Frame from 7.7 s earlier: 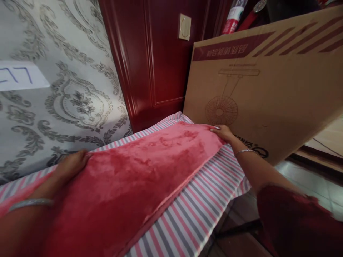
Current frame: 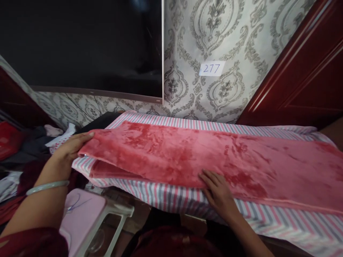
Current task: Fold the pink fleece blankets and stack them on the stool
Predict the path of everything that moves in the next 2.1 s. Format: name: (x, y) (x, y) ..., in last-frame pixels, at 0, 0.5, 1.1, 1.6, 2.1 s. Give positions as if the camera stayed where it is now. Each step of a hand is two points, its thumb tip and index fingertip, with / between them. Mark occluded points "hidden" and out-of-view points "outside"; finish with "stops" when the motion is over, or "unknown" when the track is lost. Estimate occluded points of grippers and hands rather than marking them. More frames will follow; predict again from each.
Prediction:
pink fleece blanket: (214, 158) (215, 154) (213, 156) (214, 157) (205, 159)
left hand: (96, 137)/(96, 137) (97, 118)/(99, 120) (109, 153)/(104, 158) (107, 154)/(105, 157) (105, 153)/(103, 154)
right hand: (204, 185)/(199, 175) (240, 156)/(226, 142) (231, 184)/(216, 171) (230, 183)/(217, 170) (225, 184)/(215, 173)

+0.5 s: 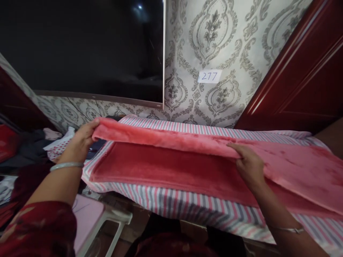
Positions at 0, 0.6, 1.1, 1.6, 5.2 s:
pink fleece blanket: (214, 158) (211, 161) (213, 162) (205, 163) (187, 150)
left hand: (100, 123)/(102, 124) (110, 157)/(105, 161) (108, 158)/(105, 161) (106, 157)/(104, 158) (185, 166)/(186, 158)
right hand: (239, 160)/(225, 146) (231, 189)/(216, 176) (230, 188)/(217, 174) (225, 188)/(215, 177) (247, 187)/(237, 168)

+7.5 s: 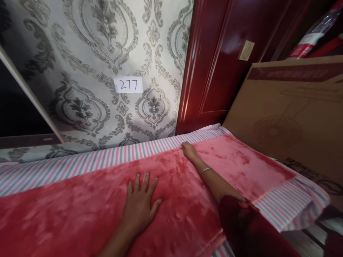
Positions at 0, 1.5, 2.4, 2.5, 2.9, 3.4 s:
pink fleece blanket: (150, 196) (144, 237) stops
left hand: (156, 198)/(156, 179) (158, 201)/(159, 183) (162, 204)/(161, 184) (162, 203)/(160, 183) (159, 217)/(162, 193) (103, 224)/(107, 203)
right hand: (184, 146)/(180, 146) (177, 156)/(179, 149) (172, 177)/(171, 165) (172, 177)/(172, 165) (173, 178)/(172, 167) (174, 180)/(173, 169)

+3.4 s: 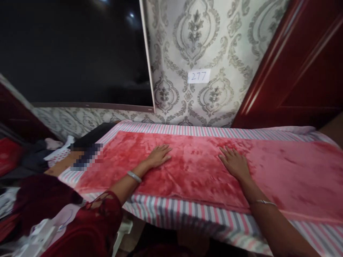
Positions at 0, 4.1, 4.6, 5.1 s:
pink fleece blanket: (206, 168) (197, 169) (212, 171) (227, 172)
left hand: (170, 157)/(171, 149) (100, 165)/(97, 167) unknown

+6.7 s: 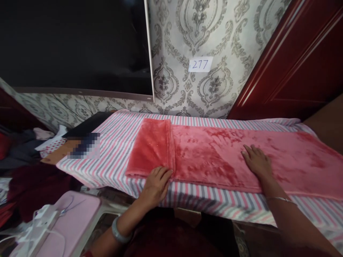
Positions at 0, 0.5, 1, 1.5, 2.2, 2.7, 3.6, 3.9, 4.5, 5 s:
pink fleece blanket: (228, 157) (224, 157) (220, 156) (220, 157) (218, 156) (217, 153) (198, 148) (200, 153) (211, 154) (214, 154)
left hand: (167, 180)/(173, 172) (132, 157)/(130, 153) (137, 160)/(132, 149) (137, 161)/(131, 149) (139, 153)/(134, 144) (141, 136)/(135, 133) unknown
right hand: (243, 151)/(243, 146) (194, 136)/(193, 129) (168, 133)/(166, 126) (162, 141)/(165, 129) (149, 179)/(152, 152) (161, 175)/(155, 154) (146, 159)/(138, 146) (141, 176)/(136, 161) (147, 176)/(145, 161) (153, 167)/(147, 167)

